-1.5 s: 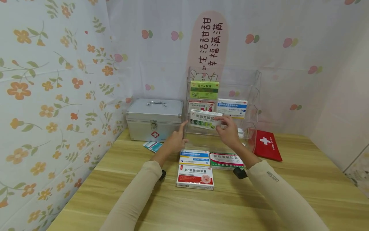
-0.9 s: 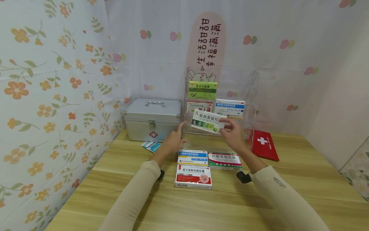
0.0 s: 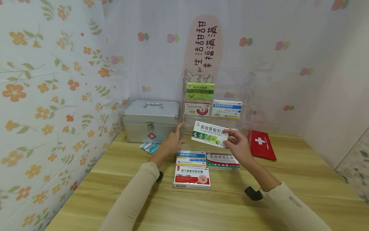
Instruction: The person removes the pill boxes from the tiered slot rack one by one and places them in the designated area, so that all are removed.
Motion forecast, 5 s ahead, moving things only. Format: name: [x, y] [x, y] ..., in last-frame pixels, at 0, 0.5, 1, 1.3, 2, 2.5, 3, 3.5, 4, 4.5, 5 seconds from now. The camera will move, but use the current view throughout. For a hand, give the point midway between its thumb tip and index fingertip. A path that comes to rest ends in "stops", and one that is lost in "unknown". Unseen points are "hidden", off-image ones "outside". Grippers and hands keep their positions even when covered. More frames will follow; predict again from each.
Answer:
white and green pill box: [210, 135] [214, 142] [219, 151] [223, 160] [228, 170] [232, 176] [231, 178] [231, 179] [229, 178] stops
right hand: [226, 135] [230, 143] [236, 151] [240, 158] [245, 167] [247, 172] [247, 173] [246, 175] stops

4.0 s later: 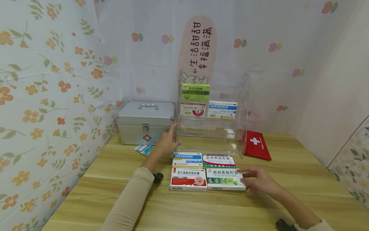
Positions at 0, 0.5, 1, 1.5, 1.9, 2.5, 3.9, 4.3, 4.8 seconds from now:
right hand: [241, 177] [240, 177] [240, 176] [242, 167] [238, 156] [238, 138] [230, 112] stops

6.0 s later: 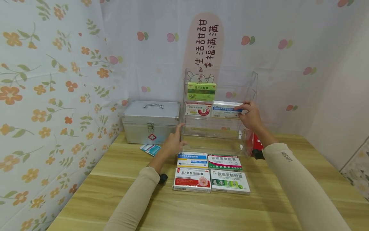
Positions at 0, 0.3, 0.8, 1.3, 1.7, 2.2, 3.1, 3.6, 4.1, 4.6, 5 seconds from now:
blue and white pill box: [227, 110] [228, 110] [233, 103] [237, 105] [241, 115] [247, 127] [258, 150] [264, 160] [263, 164] [261, 166] [259, 167]
right hand: [239, 112] [240, 111] [244, 106] [249, 108] [255, 114] [263, 125] [273, 145] [277, 152] [277, 157] [273, 162] [271, 165]

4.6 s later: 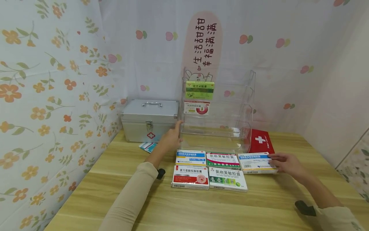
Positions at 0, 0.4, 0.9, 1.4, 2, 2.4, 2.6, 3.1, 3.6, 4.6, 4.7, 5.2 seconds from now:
blue and white pill box: [258, 163] [255, 164] [253, 164] [247, 166] stops
right hand: [271, 160] [269, 163] [269, 162] [266, 156] [255, 137] [243, 130] [238, 127] [228, 120] [219, 115] [208, 110] stops

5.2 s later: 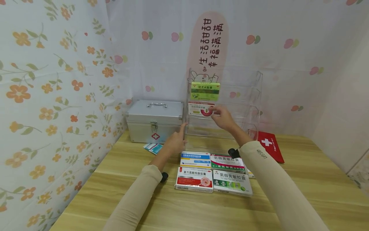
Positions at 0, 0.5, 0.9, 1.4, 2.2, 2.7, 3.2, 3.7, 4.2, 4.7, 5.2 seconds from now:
white pill box with red swirl: [202, 110] [204, 108] [207, 106] [215, 108] [224, 121] [234, 135] [247, 152] [257, 168] [267, 183] [275, 186] [269, 186]
right hand: [212, 112] [214, 109] [218, 106] [226, 108] [237, 121] [249, 135] [262, 151] [273, 167] [285, 180] [292, 184] [288, 186]

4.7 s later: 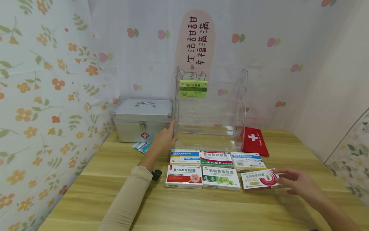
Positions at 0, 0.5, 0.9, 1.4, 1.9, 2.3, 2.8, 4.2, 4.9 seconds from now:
white pill box with red swirl: [261, 179] [255, 179] stops
right hand: [277, 176] [273, 178] [271, 178] [270, 182] [273, 175] [266, 165] [256, 159] [235, 130] [226, 113]

